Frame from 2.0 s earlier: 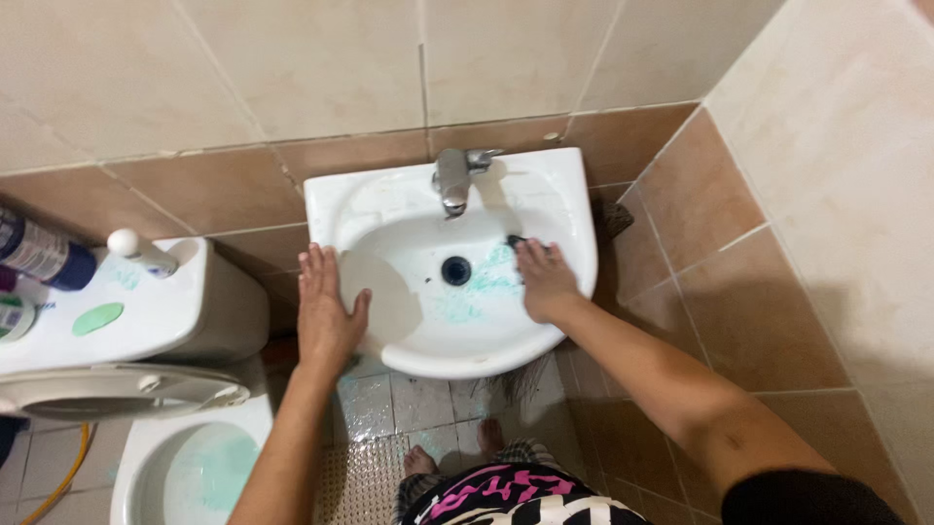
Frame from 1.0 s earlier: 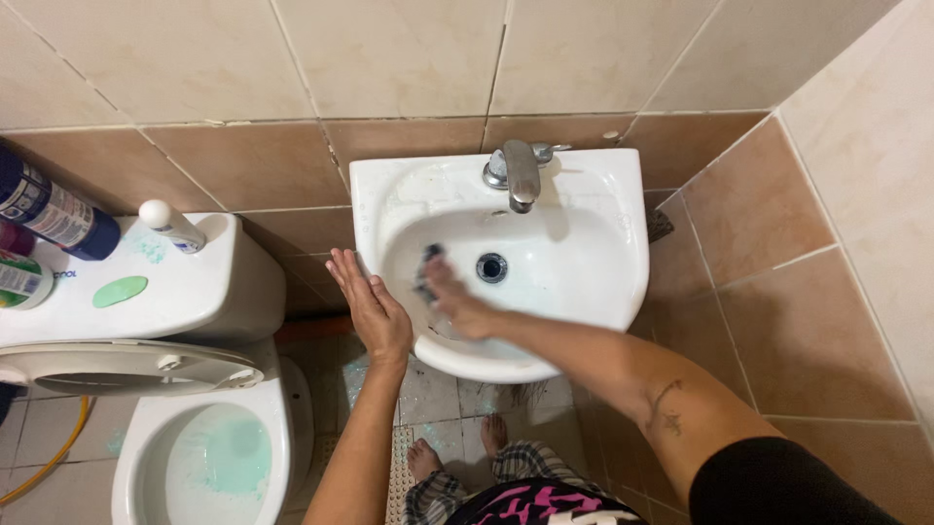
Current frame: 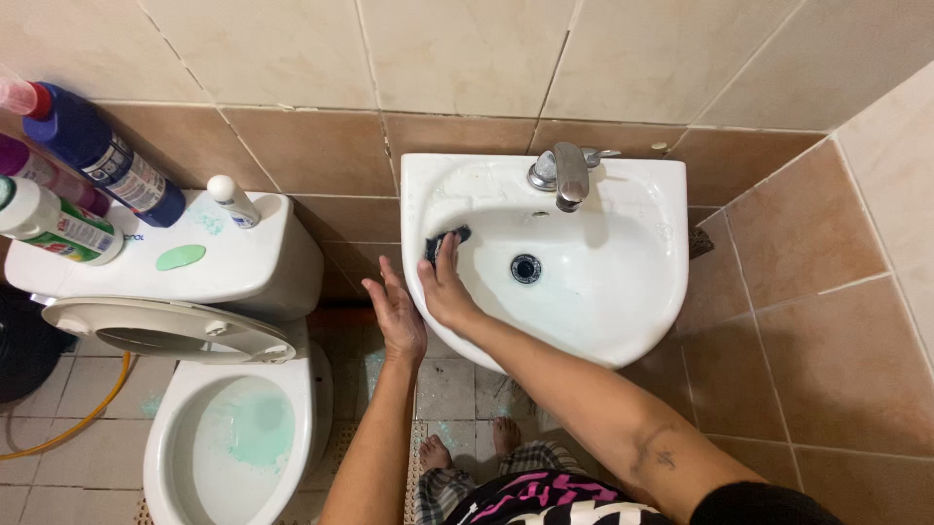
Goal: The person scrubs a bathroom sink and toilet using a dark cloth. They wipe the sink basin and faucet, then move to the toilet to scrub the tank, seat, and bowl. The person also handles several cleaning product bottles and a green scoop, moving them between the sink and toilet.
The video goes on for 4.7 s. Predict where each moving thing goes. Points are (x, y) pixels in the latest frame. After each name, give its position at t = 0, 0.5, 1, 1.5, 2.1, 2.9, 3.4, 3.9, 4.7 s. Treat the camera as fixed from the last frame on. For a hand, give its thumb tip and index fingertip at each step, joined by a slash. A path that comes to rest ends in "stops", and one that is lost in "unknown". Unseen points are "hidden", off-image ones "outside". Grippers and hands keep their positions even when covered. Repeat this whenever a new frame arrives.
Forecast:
dark scrubbing cloth: (445, 241) (409, 246) (403, 180) (439, 202) (492, 168) (502, 162) (527, 345) (507, 328) (619, 262)
left hand: (362, 285)/(386, 259) (340, 283)/(378, 253) (332, 286)/(359, 261) (396, 256)/(388, 239) (395, 250)/(389, 231) (406, 253)/(393, 232) (356, 264)/(379, 250) (379, 261)/(382, 236) (494, 274)/(472, 237)
right hand: (427, 274)/(453, 239) (400, 279)/(400, 234) (404, 236)/(407, 194) (452, 231)/(437, 202) (472, 201)/(475, 180) (466, 201)/(483, 178) (540, 370)/(529, 360) (499, 343)/(498, 315) (637, 303)/(616, 278)

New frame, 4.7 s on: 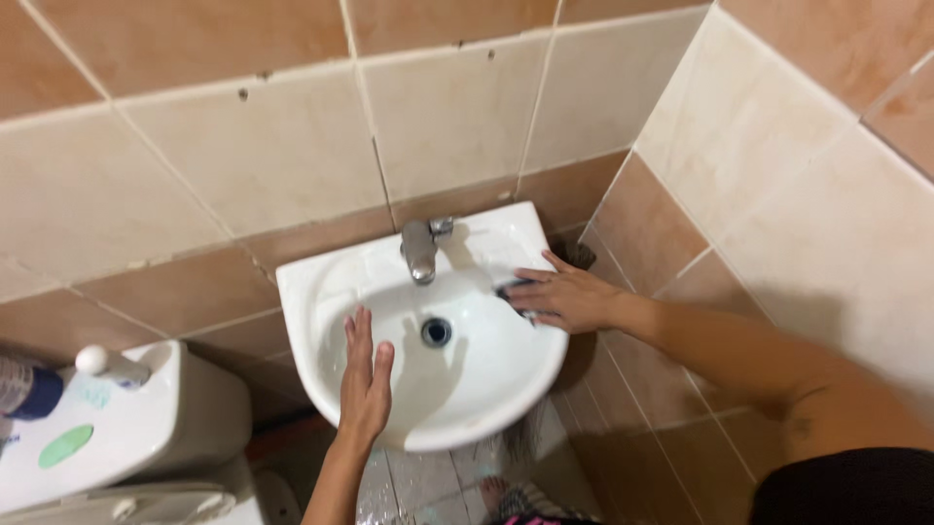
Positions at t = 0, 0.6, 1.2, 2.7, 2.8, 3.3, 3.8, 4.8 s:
dark scrubbing cloth: (514, 293) (545, 233) (566, 315) (273, 303) (305, 338) (306, 298) (302, 272) (456, 220)
left hand: (387, 345)/(364, 312) (453, 308)/(426, 254) (450, 306)/(424, 249) (294, 385)/(275, 361) (296, 382)/(277, 357) (297, 401)/(284, 376) (300, 399)/(290, 371) (380, 302)/(370, 254)
right hand: (539, 326)/(516, 308) (540, 267)/(543, 233) (536, 318)/(559, 288) (296, 338)/(277, 305) (313, 363)/(315, 335) (323, 313)/(329, 298) (323, 289)/(301, 270) (463, 241)/(457, 228)

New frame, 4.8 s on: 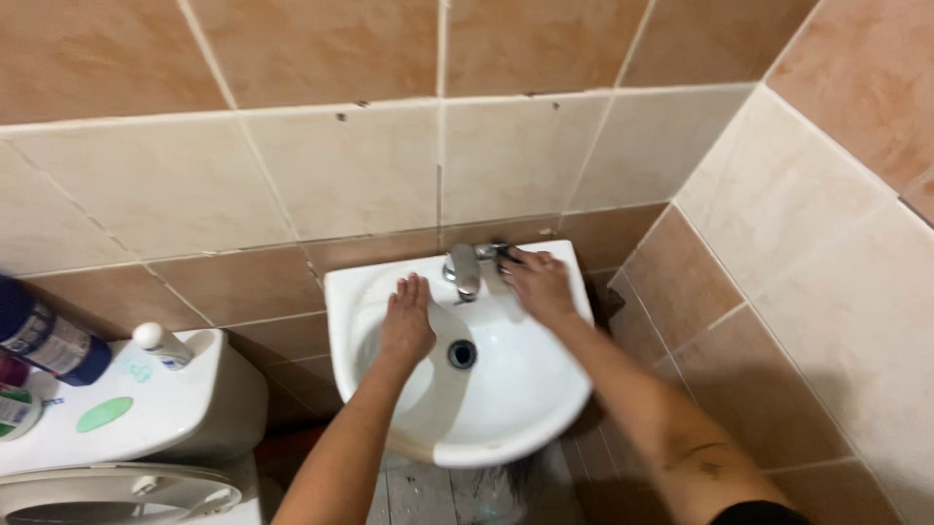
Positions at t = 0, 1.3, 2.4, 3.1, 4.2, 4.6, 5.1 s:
dark scrubbing cloth: (505, 257) (500, 335) (384, 370) (496, 370) (480, 434) (544, 402) (508, 259)
left hand: (420, 324)/(418, 277) (406, 330)/(405, 288) (357, 358)/(340, 331) (358, 362)/(340, 333) (362, 359)/(341, 330) (368, 349)/(344, 319) (362, 352)/(340, 322)
right hand: (509, 277)/(504, 264) (509, 386)/(495, 366) (410, 392)/(400, 366) (504, 399)/(489, 372) (526, 447)/(483, 457) (550, 444)/(538, 415) (511, 278)/(509, 259)

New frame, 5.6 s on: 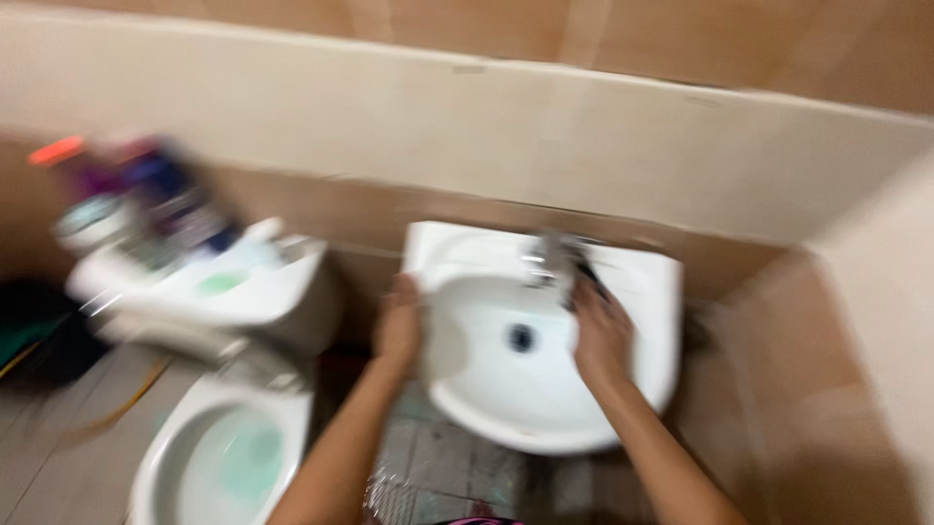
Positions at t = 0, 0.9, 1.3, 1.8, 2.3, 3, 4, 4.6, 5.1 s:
dark scrubbing cloth: (584, 273) (170, 277) (183, 298) stops
white cleanser powder canister with green label: (117, 236) (117, 236) (86, 245) (62, 220) (467, 301) (487, 319) (468, 297) stops
small white roll-on bottle: (263, 242) (263, 242) (256, 248) (264, 266) (518, 312) (531, 317) hidden hidden hidden
blue cleaner bottle with pink cap: (175, 200) (175, 200) (175, 200) (175, 200) (175, 200) (175, 200) (179, 196) (150, 215) (565, 328)
purple bottle with orange cap: (88, 175) (88, 175) (88, 175) (88, 175) (88, 175) (88, 175) (116, 202) (70, 207) (437, 328)
left hand: (402, 281)/(397, 284) (139, 285)/(62, 276) (143, 262)/(67, 249) (122, 239)/(69, 217) (474, 336)/(453, 284) (479, 365)/(462, 288) (139, 208)/(80, 193) (95, 221)/(48, 190) (431, 372)/(427, 301)
right hand: (579, 313)/(571, 281) (190, 276)/(199, 248) (240, 266)/(266, 230) (243, 283)/(258, 257) (500, 331)/(519, 303) (511, 350)/(529, 296) (125, 197)/(170, 163) (75, 230)/(113, 192) (519, 307)/(560, 289)

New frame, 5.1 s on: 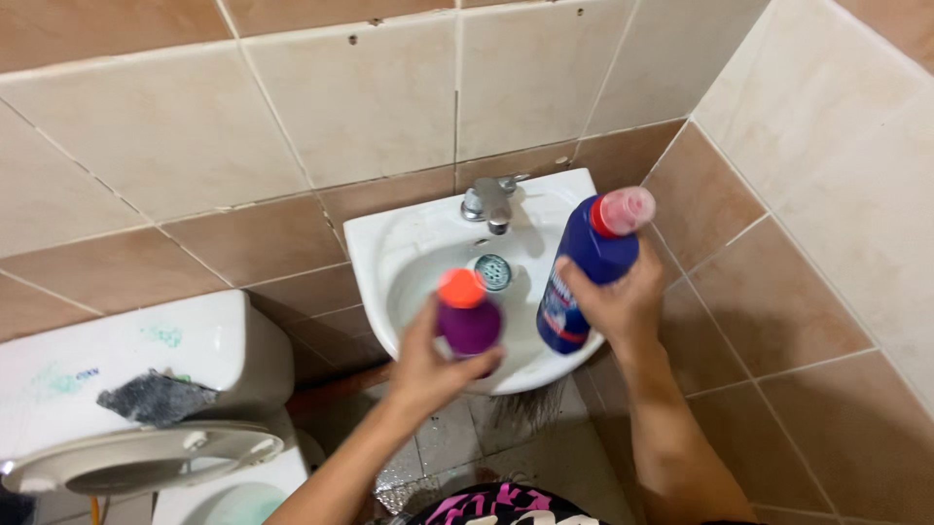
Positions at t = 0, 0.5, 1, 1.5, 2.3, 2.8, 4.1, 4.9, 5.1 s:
dark scrubbing cloth: (155, 398) (155, 398) (155, 398) (155, 398) (150, 343) (102, 360) hidden hidden hidden
blue cleaner bottle with pink cap: (588, 270) (532, 223) (521, 232) (560, 237) stops
purple bottle with orange cap: (467, 316) (529, 277) (520, 269) (532, 287) stops
green oval soap bar: hidden hidden hidden hidden (196, 370) (218, 337) outside outside outside
left hand: (501, 353)/(463, 290) (547, 307)/(516, 261) (540, 290)/(509, 243) (309, 348)/(240, 328) (167, 353)/(165, 341) (134, 365)/(98, 340) outside outside outside
right hand: (564, 261)/(592, 231) (525, 233)/(544, 212) (563, 219)/(557, 212) (392, 328)/(403, 307) (201, 382)/(193, 358) (221, 336)/(226, 337) outside outside outside

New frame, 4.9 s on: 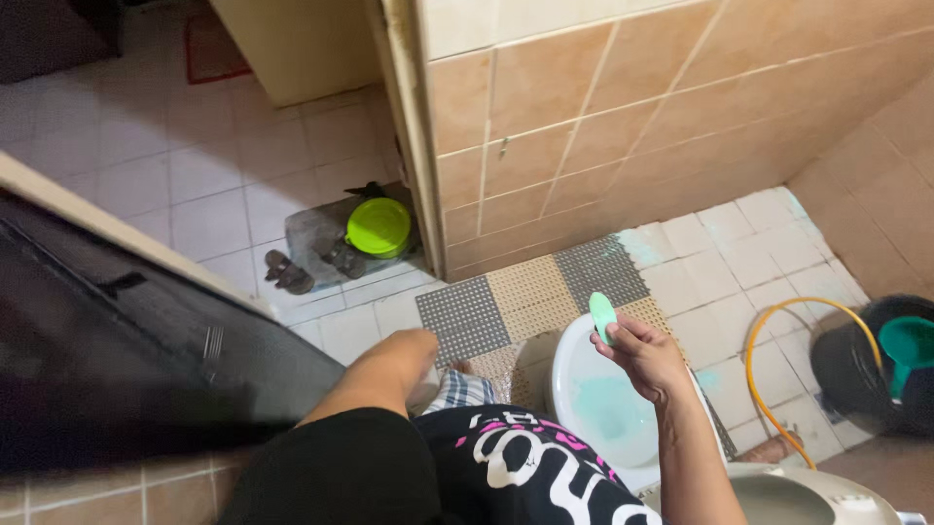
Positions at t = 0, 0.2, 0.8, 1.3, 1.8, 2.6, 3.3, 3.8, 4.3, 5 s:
dark scrubbing cloth: hidden hidden hidden hidden outside outside outside (813, 466) (848, 512) (830, 463)
green oval soap bar: (603, 316) (560, 308) (409, 207) hidden hidden hidden hidden hidden hidden hidden
left hand: (439, 373)/(417, 376) (499, 273)/(513, 296) (399, 211)/(404, 208) (434, 170)/(436, 172) (482, 275)/(494, 277) (708, 461)/(731, 463) (717, 463)/(713, 452) (712, 482)/(712, 460) (703, 484)/(711, 456) (712, 472)/(704, 462)
right hand: (611, 331)/(603, 320) (575, 310)/(571, 299) (449, 258)/(443, 255) (442, 243)/(446, 241) (527, 317)/(538, 313) outside outside (760, 477)/(785, 468) (801, 481)/(818, 482) (773, 473)/(792, 463)

